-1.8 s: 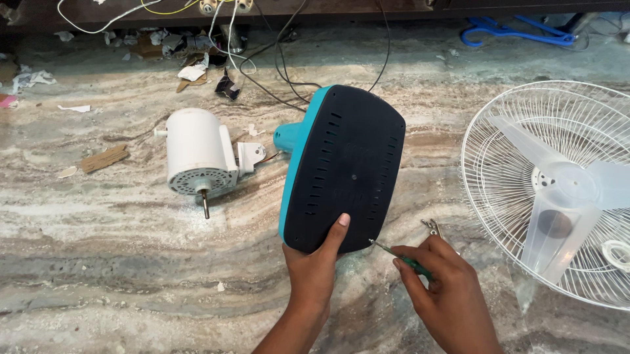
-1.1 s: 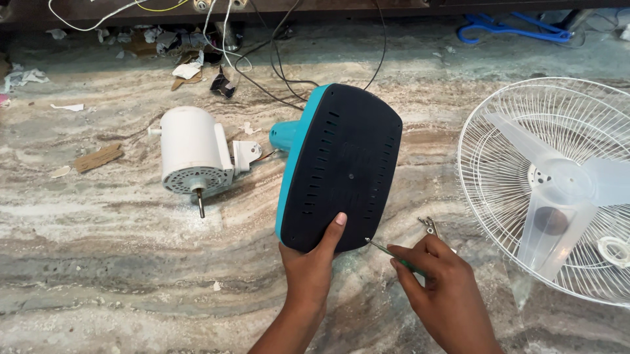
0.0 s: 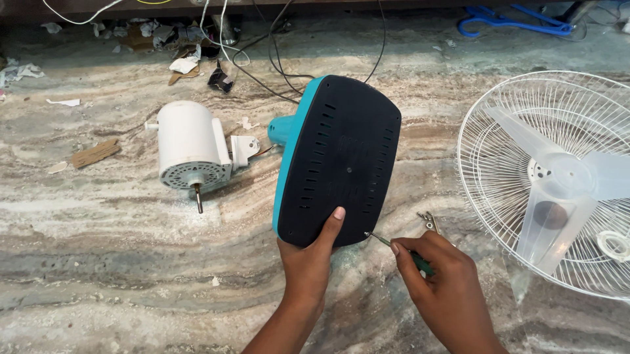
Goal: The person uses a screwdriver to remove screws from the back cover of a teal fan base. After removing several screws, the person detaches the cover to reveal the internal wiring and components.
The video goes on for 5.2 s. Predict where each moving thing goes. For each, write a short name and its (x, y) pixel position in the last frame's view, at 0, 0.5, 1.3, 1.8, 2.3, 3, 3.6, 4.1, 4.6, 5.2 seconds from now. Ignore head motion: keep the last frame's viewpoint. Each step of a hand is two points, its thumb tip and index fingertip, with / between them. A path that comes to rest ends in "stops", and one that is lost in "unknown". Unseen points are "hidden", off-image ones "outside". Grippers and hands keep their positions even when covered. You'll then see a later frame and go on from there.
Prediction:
teal fan base: (292, 141) (293, 141) (294, 140) (291, 139) (293, 140) (294, 140) (296, 141) (295, 141) (297, 140) (331, 156)
black vented base cover: (340, 161) (341, 162) (342, 161) (340, 159) (341, 160) (342, 160) (344, 162) (343, 161) (345, 161) (371, 178)
green-handled screwdriver: (406, 254) (405, 254) (399, 255) (398, 269) (404, 255) (401, 253) (399, 255) (399, 255) (402, 254) (419, 250)
small metal screw: (366, 233) (367, 234) (366, 234) (367, 234) (367, 234) (366, 233) (366, 234) (367, 234) (369, 233) (391, 245)
left hand: (341, 212)/(324, 201) (341, 212)/(325, 201) (342, 211)/(327, 203) (341, 210)/(325, 200) (342, 210)/(325, 203) (342, 211)/(327, 202) (343, 212)/(329, 204) (343, 210)/(331, 203) (345, 211)/(330, 202) (371, 227)/(359, 224)
right hand: (396, 250)/(393, 240) (392, 252)/(392, 244) (388, 260)/(389, 246) (381, 263)/(384, 252) (392, 256)/(397, 254) (394, 260)/(390, 247) (389, 262)/(390, 245) (388, 259)/(387, 243) (397, 258)/(389, 228) (392, 255)/(395, 244)

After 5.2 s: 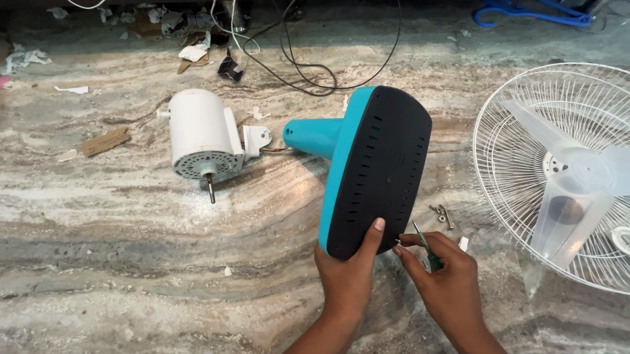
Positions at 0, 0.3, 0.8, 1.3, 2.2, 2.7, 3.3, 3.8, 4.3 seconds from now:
teal fan base: (340, 149) (341, 149) (323, 145) (327, 146) (341, 149) (342, 157) (280, 162) (291, 166) (284, 172)
black vented base cover: (380, 173) (382, 171) (366, 163) (365, 168) (368, 176) (365, 195) (293, 225) (300, 228) (299, 234)
green-handled screwdriver: (426, 246) (432, 243) (450, 243) (449, 242) (420, 244) (405, 249) (347, 174) hidden hidden
small metal screw: (398, 241) (403, 240) (424, 266) (424, 266) hidden hidden hidden hidden hidden
left hand: (379, 222)/(367, 218) (382, 222)/(369, 219) (368, 213)/(351, 207) (361, 215)/(347, 211) (337, 206)/(333, 179) (353, 196)/(329, 172) (291, 205)/(268, 149) (273, 153)/(295, 160) (280, 159)/(295, 159)
right hand: (399, 251)/(402, 240) (410, 247)/(412, 239) (437, 248)/(438, 242) (432, 244)/(438, 235) (408, 241)/(407, 234) (393, 252)/(392, 241) (321, 194)/(323, 165) (343, 166)/(321, 161) (330, 175)/(311, 174)

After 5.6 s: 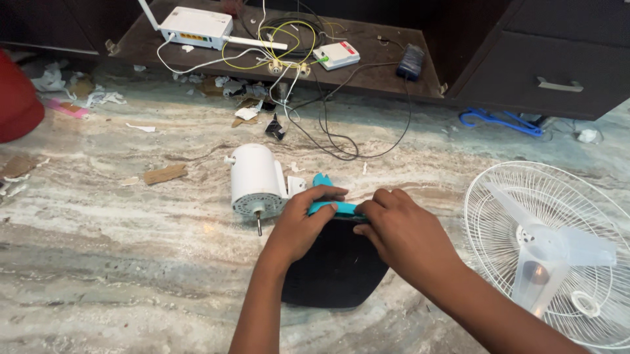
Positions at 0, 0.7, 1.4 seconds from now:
teal fan base: (333, 207) (338, 231) (336, 253)
black vented base cover: (335, 265) (333, 314) (453, 313)
green-handled screwdriver: hidden (401, 253) (526, 293)
right hand: (358, 233)/(364, 216) (385, 262)/(404, 241) (505, 294)/(502, 293)

